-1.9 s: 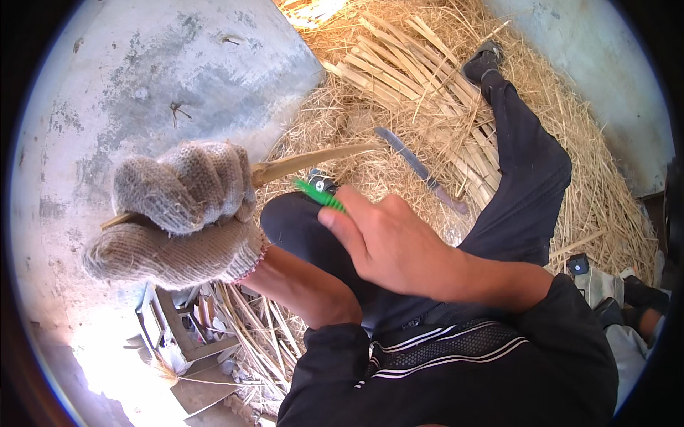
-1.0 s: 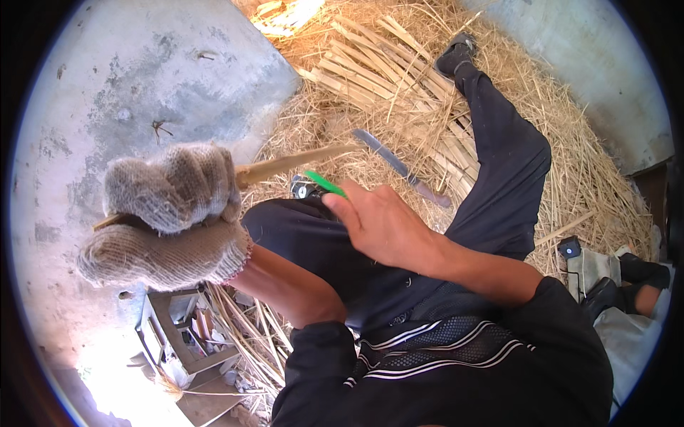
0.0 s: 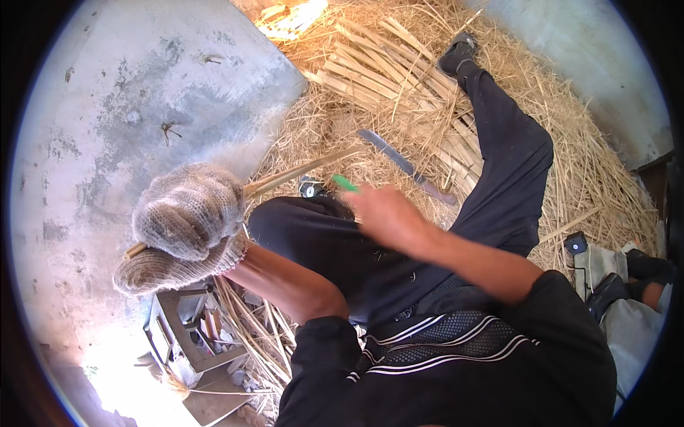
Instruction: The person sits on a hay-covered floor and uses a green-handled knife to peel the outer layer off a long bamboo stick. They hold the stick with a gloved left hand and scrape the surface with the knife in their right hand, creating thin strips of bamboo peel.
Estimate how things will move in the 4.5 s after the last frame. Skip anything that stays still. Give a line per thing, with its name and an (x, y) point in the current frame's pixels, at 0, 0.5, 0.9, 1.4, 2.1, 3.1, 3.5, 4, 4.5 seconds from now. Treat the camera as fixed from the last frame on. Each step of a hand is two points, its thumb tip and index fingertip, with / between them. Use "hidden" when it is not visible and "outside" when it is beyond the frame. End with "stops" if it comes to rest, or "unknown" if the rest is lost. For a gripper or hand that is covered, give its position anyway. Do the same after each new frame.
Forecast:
green-handled knife: (343, 183) (357, 170) (346, 179) (300, 188) (342, 169) (337, 164) (384, 155) (311, 174) (338, 168)
long bamboo stick: (263, 185) (250, 188) (272, 177) (255, 179) (247, 180) (246, 182) (246, 175) (254, 178) (256, 189)
left hand: (121, 283)/(184, 248) (117, 290)/(176, 254) (105, 259)/(167, 226) (112, 272)/(180, 236) (107, 273)/(170, 238) (108, 263)/(169, 231) (103, 261)/(165, 229) (106, 273)/(172, 237) (108, 262)/(182, 228)
right hand: (348, 203)/(364, 205) (363, 192)/(383, 198) (350, 192)/(365, 201) (313, 199)/(330, 206) (344, 180)/(355, 184) (342, 174)/(351, 180) (388, 172)/(391, 174) (321, 187)/(335, 189) (361, 190)/(365, 185)

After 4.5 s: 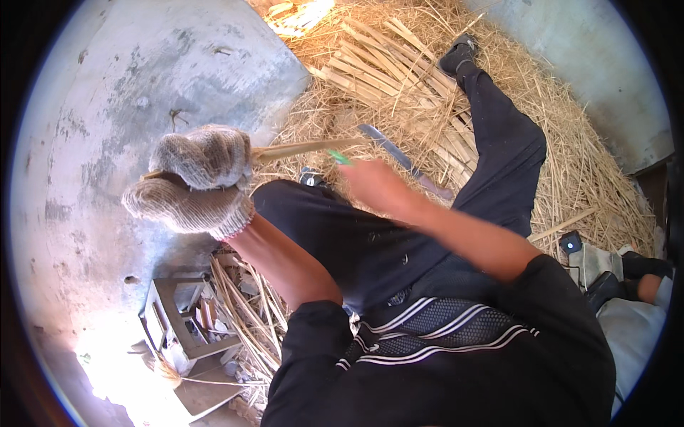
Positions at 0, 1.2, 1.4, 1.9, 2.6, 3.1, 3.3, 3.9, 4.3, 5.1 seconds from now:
green-handled knife: (339, 157) (317, 199) (326, 193) (311, 189) (317, 195) (323, 192) (335, 180) (317, 187) (316, 190) (323, 188)
long bamboo stick: (267, 154) (279, 190) (289, 185) (291, 179) (298, 191) (290, 187) (300, 173) (306, 176) (303, 183) (304, 175)
left hand: (121, 209)/(196, 184) (166, 272)/(216, 216) (173, 282)/(222, 221) (165, 259)/(210, 226) (171, 266)/(217, 222) (163, 251)/(200, 221) (169, 243)/(209, 202) (172, 252)/(213, 204) (165, 261)/(214, 209) (180, 255)/(215, 211)
right hand: (359, 178)/(363, 174) (329, 226)/(346, 220) (343, 214)/(358, 209) (326, 210)/(342, 203) (333, 215)/(348, 207) (346, 208)/(360, 202) (341, 196)/(358, 191) (334, 206)/(353, 201) (338, 206)/(352, 202) (334, 212)/(354, 208)

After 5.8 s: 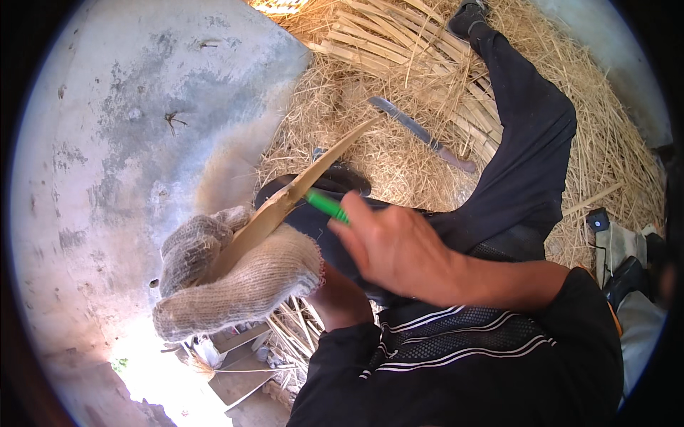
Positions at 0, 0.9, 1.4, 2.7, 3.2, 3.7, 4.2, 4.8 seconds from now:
green-handled knife: (322, 203) (323, 189) (339, 175) (328, 187) (366, 169) (372, 164) (337, 184) (324, 186)
long bamboo stick: (284, 200) (291, 205) (289, 194) (288, 198) (300, 205) (296, 199) (290, 190) (302, 194)
left hand: (169, 347)/(204, 262) (155, 303)/(189, 240) (186, 285)/(182, 230) (180, 331)/(230, 254) (183, 320)/(237, 254) (164, 300)/(215, 240) (153, 290)/(191, 223) (163, 279)/(189, 219)
right hand: (339, 236)/(356, 223) (340, 208)/(358, 198) (356, 195)/(371, 181) (348, 212)/(366, 200) (361, 195)/(377, 188) (370, 184)/(386, 179) (351, 204)/(366, 196) (350, 201)/(365, 192)

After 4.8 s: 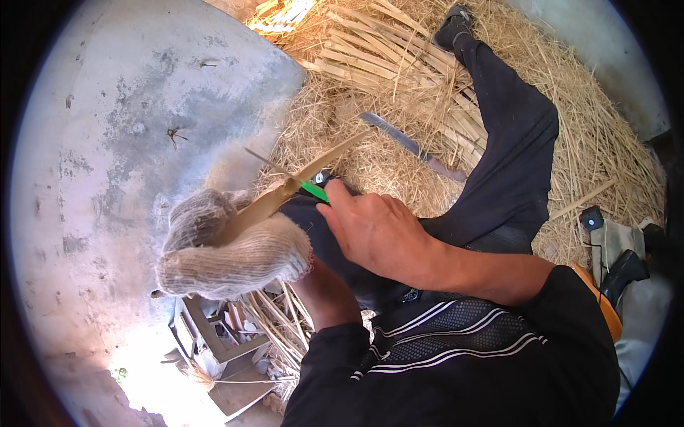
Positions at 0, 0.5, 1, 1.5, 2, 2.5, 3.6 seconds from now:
green-handled knife: (312, 189) (329, 177) (313, 182) (311, 176) (329, 174) (322, 179) (307, 190)
long bamboo stick: (284, 189) (285, 182) (278, 187) (268, 187) (275, 185) stops
left hand: (165, 256)/(190, 210) (157, 271)/(192, 214) (146, 276)/(178, 220) (165, 240)/(161, 240) (154, 271)/(183, 225) (154, 267)/(188, 215) (172, 280)/(208, 221)
right hand: (335, 202)/(350, 194) (341, 196)/(355, 184) (337, 195)/(351, 183) (328, 194)/(342, 182) (342, 186)/(356, 179) (335, 192)/(350, 185) (330, 202)/(343, 190)

